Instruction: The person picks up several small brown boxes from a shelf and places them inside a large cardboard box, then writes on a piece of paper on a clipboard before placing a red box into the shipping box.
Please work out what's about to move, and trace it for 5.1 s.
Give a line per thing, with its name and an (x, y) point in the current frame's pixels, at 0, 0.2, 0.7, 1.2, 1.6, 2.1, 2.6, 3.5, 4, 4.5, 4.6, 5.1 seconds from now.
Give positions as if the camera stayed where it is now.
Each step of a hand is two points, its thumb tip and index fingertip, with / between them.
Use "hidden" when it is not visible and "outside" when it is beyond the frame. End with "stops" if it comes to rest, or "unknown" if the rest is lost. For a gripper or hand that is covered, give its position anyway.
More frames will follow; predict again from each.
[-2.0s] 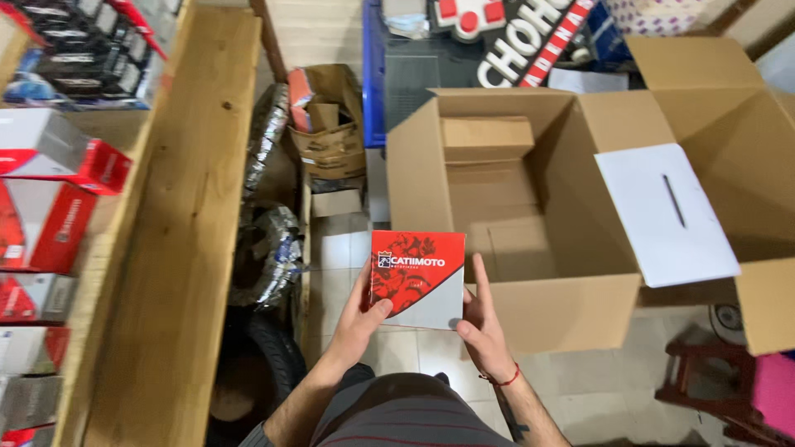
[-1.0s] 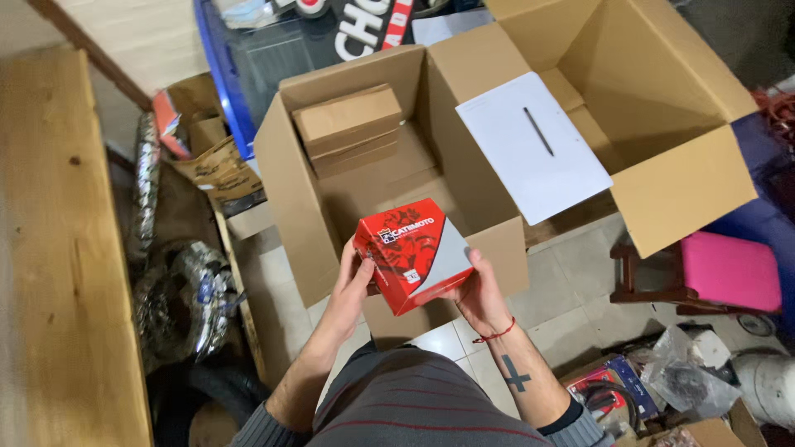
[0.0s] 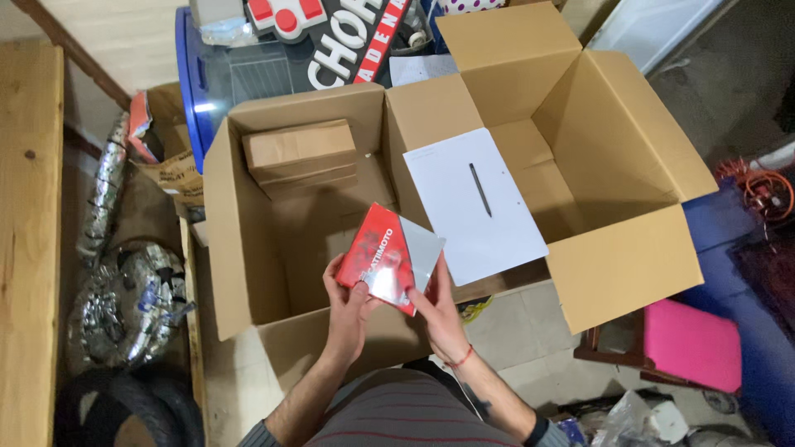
red and grey Catimoto box: (390, 260) (414, 244) (422, 253) (408, 253) (413, 226) (430, 229) (443, 240) (451, 212) (452, 210) (431, 227) (426, 234) (438, 236)
left hand: (363, 283)/(342, 259) (406, 296)/(367, 256) (400, 270)/(363, 223) (387, 274)/(367, 221) (396, 250)/(363, 220) (398, 241)/(395, 233) (420, 251)/(405, 215) (433, 245)/(411, 216) (431, 239)/(412, 212) (414, 234)/(392, 214) (414, 237)/(392, 221) (424, 235)/(412, 231)
right hand: (407, 286)/(441, 245) (448, 258)/(451, 229) (460, 238)/(437, 239) (474, 222)/(432, 232) (440, 245)/(429, 228) (452, 216)/(442, 215) (448, 202)/(432, 186) (480, 232)/(483, 191) (479, 228)/(485, 187) (463, 246)/(468, 205) (456, 250)/(460, 208) (466, 248)/(469, 216)

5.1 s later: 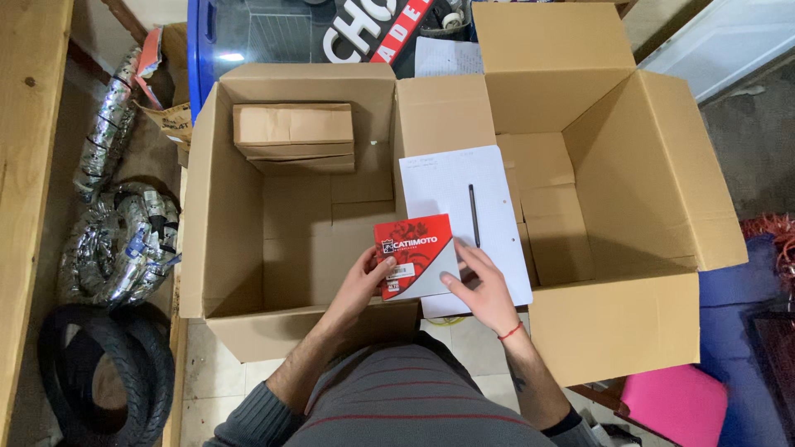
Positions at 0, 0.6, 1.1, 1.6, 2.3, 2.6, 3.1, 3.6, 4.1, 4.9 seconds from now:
red and grey Catimoto box: (417, 257) (438, 261) (442, 260) (444, 264) (446, 265) stops
black pen: (475, 216) (475, 216) (478, 213) (474, 207) (517, 191) (513, 201) (515, 200) (523, 174) (443, 144) (440, 138)
left hand: (399, 258)/(392, 245) (421, 269)/(404, 249) (426, 267)/(388, 224) (421, 264)/(408, 224) (425, 253)/(408, 228) (429, 248)/(413, 231) (433, 253)/(416, 236) (401, 212)/(406, 200) (416, 218)/(420, 194) (415, 220)/(417, 193)
right hand: (442, 279)/(455, 244) (466, 273)/(475, 247) (477, 232)/(480, 212) (474, 230)/(475, 210) (513, 208)/(510, 203) (481, 209)/(506, 205) (482, 206)/(509, 208) (506, 165)/(483, 182) (419, 159)/(417, 153) (417, 161)/(417, 155)

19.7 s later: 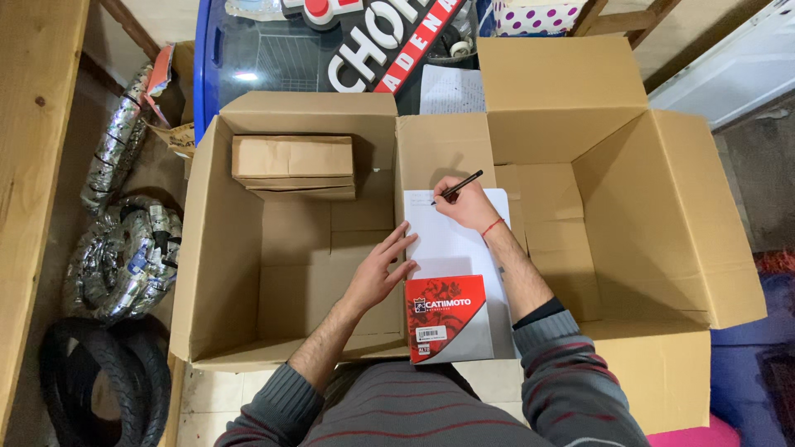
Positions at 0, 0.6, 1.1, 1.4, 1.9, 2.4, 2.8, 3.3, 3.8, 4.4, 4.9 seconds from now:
red and grey Catimoto box: (448, 319) (448, 319) (448, 319) (448, 319) (448, 319) (448, 319) (448, 319) (448, 319) (448, 319) (456, 306) (453, 272)
black pen: (456, 187) (462, 183) (465, 187) (465, 188) (467, 185) (469, 185) (476, 202) (474, 240) (490, 264) stops
left hand: (413, 263)/(418, 237) (413, 264)/(417, 238) (414, 263)/(418, 238) (413, 261)/(417, 235) (414, 261)/(418, 235) (414, 263)/(418, 236) (413, 262)/(417, 236) (406, 256)/(414, 236) (416, 390)/(418, 285) (429, 356)/(425, 275) (389, 270)/(445, 289)
right hand: (435, 202)/(434, 195) (438, 195)/(436, 191) (442, 199)/(440, 194) (440, 201)/(439, 194) (442, 198)/(440, 193) (441, 191)/(440, 184) (462, 221)/(481, 229) (472, 249)/(487, 248) (496, 314)/(487, 291) (528, 345)/(492, 283) (481, 282)/(492, 235)

